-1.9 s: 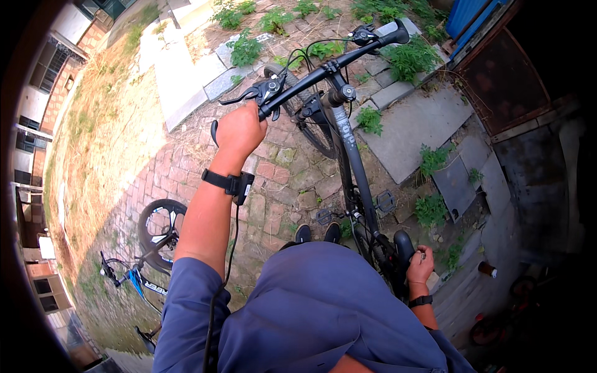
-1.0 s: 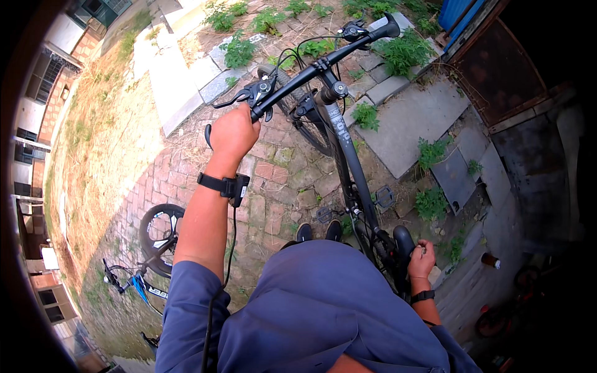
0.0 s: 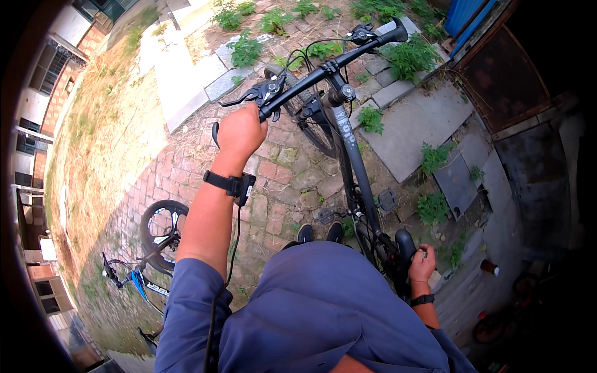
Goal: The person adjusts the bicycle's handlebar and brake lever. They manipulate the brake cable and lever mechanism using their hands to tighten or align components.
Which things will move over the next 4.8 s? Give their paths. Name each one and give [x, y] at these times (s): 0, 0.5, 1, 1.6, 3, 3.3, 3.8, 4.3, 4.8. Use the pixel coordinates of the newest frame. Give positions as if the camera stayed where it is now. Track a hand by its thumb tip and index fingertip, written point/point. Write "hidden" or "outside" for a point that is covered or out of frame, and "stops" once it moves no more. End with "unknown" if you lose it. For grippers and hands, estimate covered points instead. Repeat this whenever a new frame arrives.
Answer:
dark gray mountain bike: [360, 172] [360, 172] [361, 172] [360, 172] [355, 167] [355, 158] [355, 151] [340, 134] [343, 144]
beige cloth rag: [424, 254] [424, 253] [426, 252] [425, 252] [404, 166] [377, 115] [381, 95] hidden hidden
right hand: [421, 251]/[421, 246] [421, 251]/[421, 246] [421, 251]/[421, 247] [422, 251]/[422, 246] [409, 133]/[404, 128] [359, 82]/[356, 78] [353, 73]/[352, 75] [271, 130]/[258, 110] [266, 133]/[251, 113]

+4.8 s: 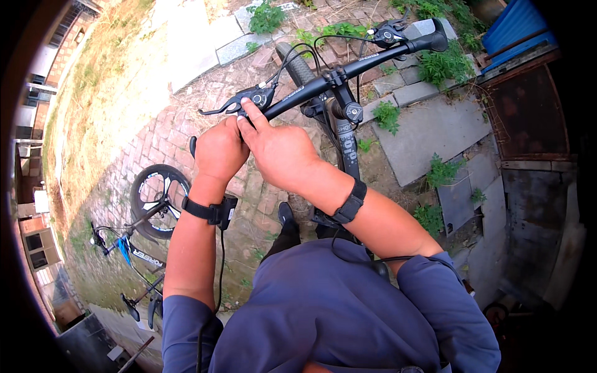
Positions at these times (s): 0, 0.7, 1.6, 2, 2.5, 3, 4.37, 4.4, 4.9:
dark gray mountain bike: [352, 170] [349, 166] [348, 185] [349, 184] [348, 184] [347, 184] [368, 203] [367, 202] [371, 206]
beige cloth rag: hidden hidden [422, 135] [420, 137] [418, 139] [417, 140] [418, 271] [416, 274] [399, 281]
left hand: [244, 129]/[236, 132] [246, 135]/[234, 132] [242, 133]/[230, 132] [241, 132]/[229, 132] [241, 132]/[230, 131] [244, 132]/[231, 129] [291, 114]/[283, 107] [291, 114]/[283, 107] [288, 115]/[277, 106]
right hand: [265, 147]/[251, 119] [283, 164]/[269, 136] [429, 93]/[430, 74] [423, 96]/[424, 77] [419, 99]/[420, 79] [418, 100]/[418, 80] [416, 267]/[428, 256] [413, 270]/[425, 259] [395, 276]/[411, 269]

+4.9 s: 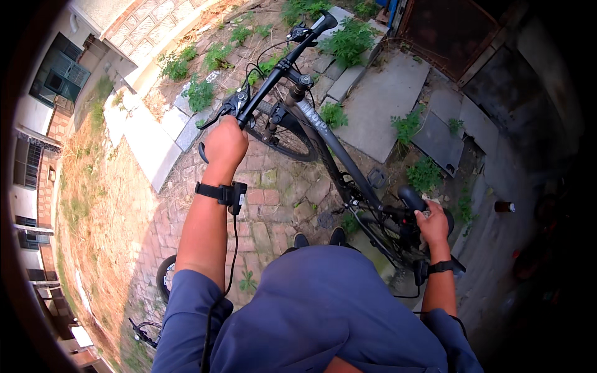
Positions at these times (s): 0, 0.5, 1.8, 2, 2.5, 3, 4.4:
dark gray mountain bike: [343, 160] [341, 158] [371, 197] [378, 213] [435, 270] [472, 303] [522, 343]
beige cloth rag: [424, 216] [424, 214] [423, 284] [424, 303] [441, 348] [468, 364] hidden
left hand: [241, 131]/[231, 130] [242, 130]/[230, 129] [231, 172]/[227, 181] [246, 178]/[242, 187] [344, 222]/[336, 228] [412, 264]/[403, 267] [507, 338]/[503, 340]
right hand: [417, 213]/[427, 200] [418, 212]/[426, 200] [445, 255]/[434, 260] [447, 275]/[434, 280] [464, 327]/[452, 330] [485, 348]/[475, 350] unknown

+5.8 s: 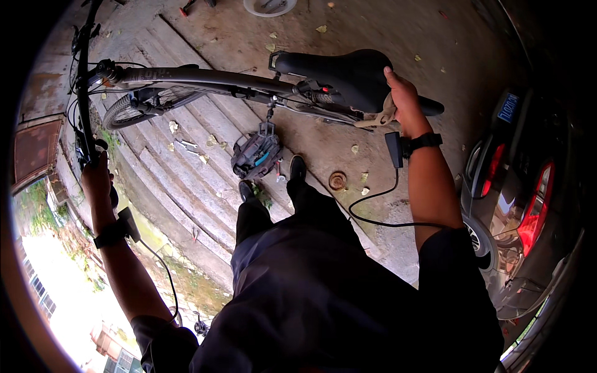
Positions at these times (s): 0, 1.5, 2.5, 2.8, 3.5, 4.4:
dark gray mountain bike: [238, 86] [191, 90] [201, 89] [201, 97] [209, 112] [215, 122]
beige cloth rag: [378, 116] [383, 133] [381, 131] [383, 144] [380, 159] [393, 164]
left hand: [104, 150]/[105, 166] [110, 153]/[101, 157] [108, 151]/[100, 152] [117, 165]/[109, 168] [164, 179]/[158, 186] [181, 191]/[166, 189]
right hand: [386, 67]/[382, 76] [374, 84]/[383, 70] [374, 82]/[383, 69] [379, 97]/[388, 82] [377, 117]/[388, 100] [398, 123]/[395, 126]

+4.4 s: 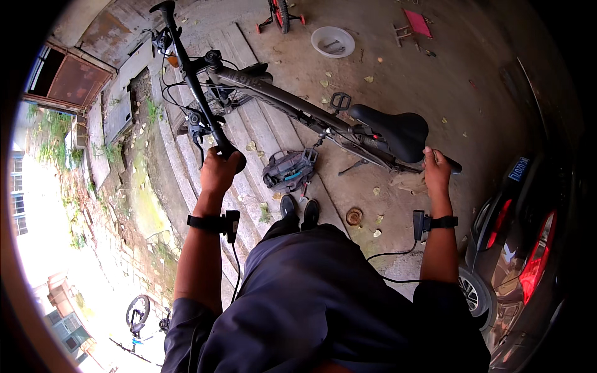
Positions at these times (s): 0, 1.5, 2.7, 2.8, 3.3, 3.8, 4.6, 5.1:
dark gray mountain bike: [294, 105] [319, 112] [289, 106] [288, 106] [285, 102] [235, 93] [235, 89] [249, 96]
beige cloth rag: [420, 173] [354, 207] [417, 169] [418, 170] [405, 174] [406, 169] stops
left hand: [237, 153]/[220, 150] [306, 222]/[308, 209] [249, 238]/[246, 234] [247, 240]/[244, 235] [229, 243]/[228, 239] [178, 227]/[182, 224] [149, 165]/[154, 164] [167, 153]/[174, 153]
right hand: [425, 147]/[422, 152] [368, 215]/[364, 193] [425, 157]/[431, 143] [426, 157]/[433, 143] [404, 156]/[417, 143] [234, 128]/[254, 100] [219, 149]/[234, 104] [232, 155]/[261, 128]

